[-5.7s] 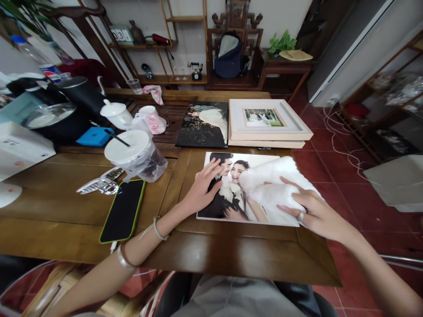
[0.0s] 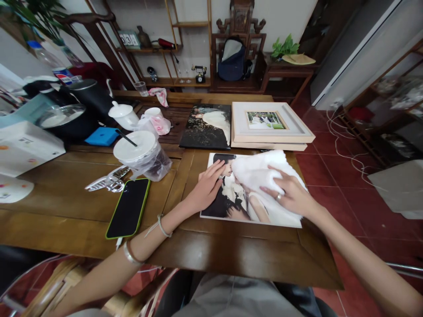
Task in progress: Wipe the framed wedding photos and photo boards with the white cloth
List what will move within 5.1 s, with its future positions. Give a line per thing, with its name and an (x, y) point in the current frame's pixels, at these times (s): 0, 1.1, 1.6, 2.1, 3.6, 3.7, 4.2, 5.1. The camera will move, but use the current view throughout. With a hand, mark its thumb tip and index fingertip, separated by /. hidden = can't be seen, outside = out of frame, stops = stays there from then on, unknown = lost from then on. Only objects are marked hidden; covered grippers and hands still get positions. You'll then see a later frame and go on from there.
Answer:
white cloth: (266, 174) (268, 178) (262, 186) (266, 191) (262, 163) (262, 165) (266, 233) (261, 207)
right hand: (263, 189)/(278, 199) (265, 182)/(279, 192) (262, 209)/(270, 220) (269, 206)/(282, 213) (252, 179)/(255, 179) (256, 187)/(253, 189) (288, 278)/(274, 283) (271, 244)/(259, 249)

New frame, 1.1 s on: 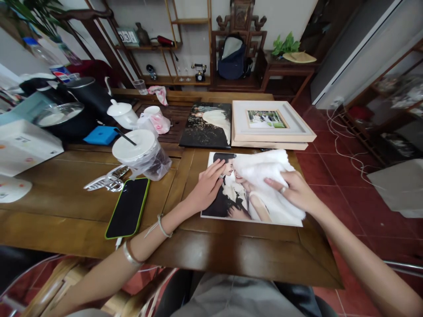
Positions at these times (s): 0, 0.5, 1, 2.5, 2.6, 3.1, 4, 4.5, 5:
white cloth: (269, 178) (263, 186) (267, 190) (263, 163) (263, 165) (267, 233) (262, 206) (268, 173) (260, 198)
right hand: (266, 181)/(281, 191) (263, 208)/(271, 220) (271, 206)/(283, 213) (253, 178)/(256, 179) (257, 187)/(254, 189) (289, 278)/(275, 283) (272, 244)/(260, 249) (269, 190)/(267, 195) (270, 232)/(258, 238)

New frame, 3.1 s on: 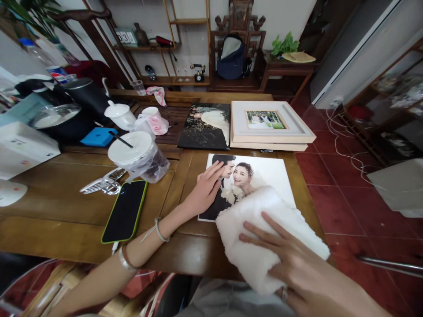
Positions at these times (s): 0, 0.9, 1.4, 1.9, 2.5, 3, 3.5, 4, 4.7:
white cloth: (266, 236) (261, 209) (267, 175) (259, 200) (276, 170) (239, 198) (279, 213) (249, 169) (290, 177)
left hand: (221, 181)/(229, 167) (221, 180)/(228, 167) (222, 180)/(229, 167) (221, 180)/(229, 167) (222, 180)/(229, 167) (209, 167)/(217, 158) (229, 190)/(233, 176) stops
right hand: (289, 283)/(274, 289) (271, 248)/(259, 253) (268, 192)/(266, 197) (270, 236)/(257, 242) (263, 176)/(272, 186) (249, 233)/(235, 238) (288, 236)/(285, 233) (238, 164)/(237, 171) (290, 177)/(298, 189)

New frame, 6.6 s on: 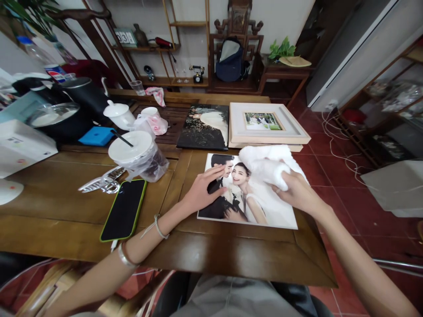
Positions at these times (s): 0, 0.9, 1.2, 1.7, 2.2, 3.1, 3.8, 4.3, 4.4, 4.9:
white cloth: (272, 167) (267, 176) (269, 168) (258, 226) (268, 165) (261, 199) (261, 187) (265, 186) (267, 176) (264, 199)
left hand: (227, 188)/(230, 172) (226, 188)/(230, 172) (224, 183)/(228, 168) (219, 178)/(226, 166) stops
right hand: (274, 188)/(273, 190) (275, 196)/(270, 200) (263, 184)/(261, 187) (278, 262)/(278, 274) (260, 177)/(262, 181) (265, 228)/(270, 237) (268, 218)/(261, 222) (265, 209)/(262, 212) (264, 192)/(260, 194) (275, 231)/(261, 231)

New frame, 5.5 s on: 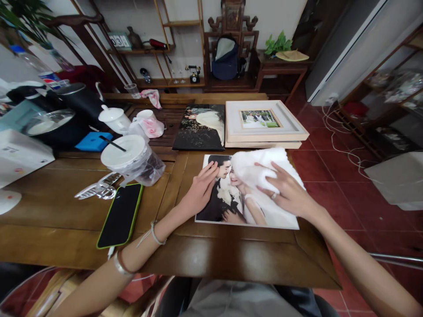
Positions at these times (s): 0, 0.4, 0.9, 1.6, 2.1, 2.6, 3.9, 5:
white cloth: (266, 173) (263, 183) (259, 187) (254, 217) (275, 172) (262, 216) (263, 207) (281, 197)
left hand: (216, 180)/(224, 168) (215, 180)/(224, 168) (215, 180)/(223, 168) (216, 180)/(224, 168) (216, 179)/(224, 168) (216, 179)/(223, 168) (216, 180)/(223, 168) (224, 188)/(230, 185)
right hand: (264, 189)/(262, 192) (267, 213)/(257, 215) (269, 216)/(263, 221) (264, 256)/(248, 253) (272, 186)/(268, 190) (279, 262)/(267, 263) (281, 241)/(271, 245) (283, 214)/(286, 225)

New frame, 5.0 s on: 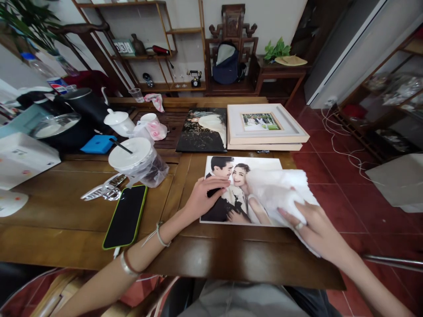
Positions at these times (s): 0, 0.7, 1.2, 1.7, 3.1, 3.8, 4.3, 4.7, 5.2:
white cloth: (283, 197) (244, 170) (284, 178) (273, 171) (258, 219) (264, 162) (251, 229) (265, 173) (266, 197)
left hand: (227, 189)/(233, 186) (227, 189)/(232, 188) (225, 188)/(229, 176) (224, 188)/(227, 170) (221, 184)/(227, 170) stops
right hand: (285, 214)/(289, 225) (243, 175)/(242, 182) (285, 182)/(297, 193) (267, 185)/(263, 188) (279, 255)/(268, 260) (257, 178)/(256, 181) (269, 270)/(262, 273) (262, 186)/(266, 194) (273, 230)/(263, 233)

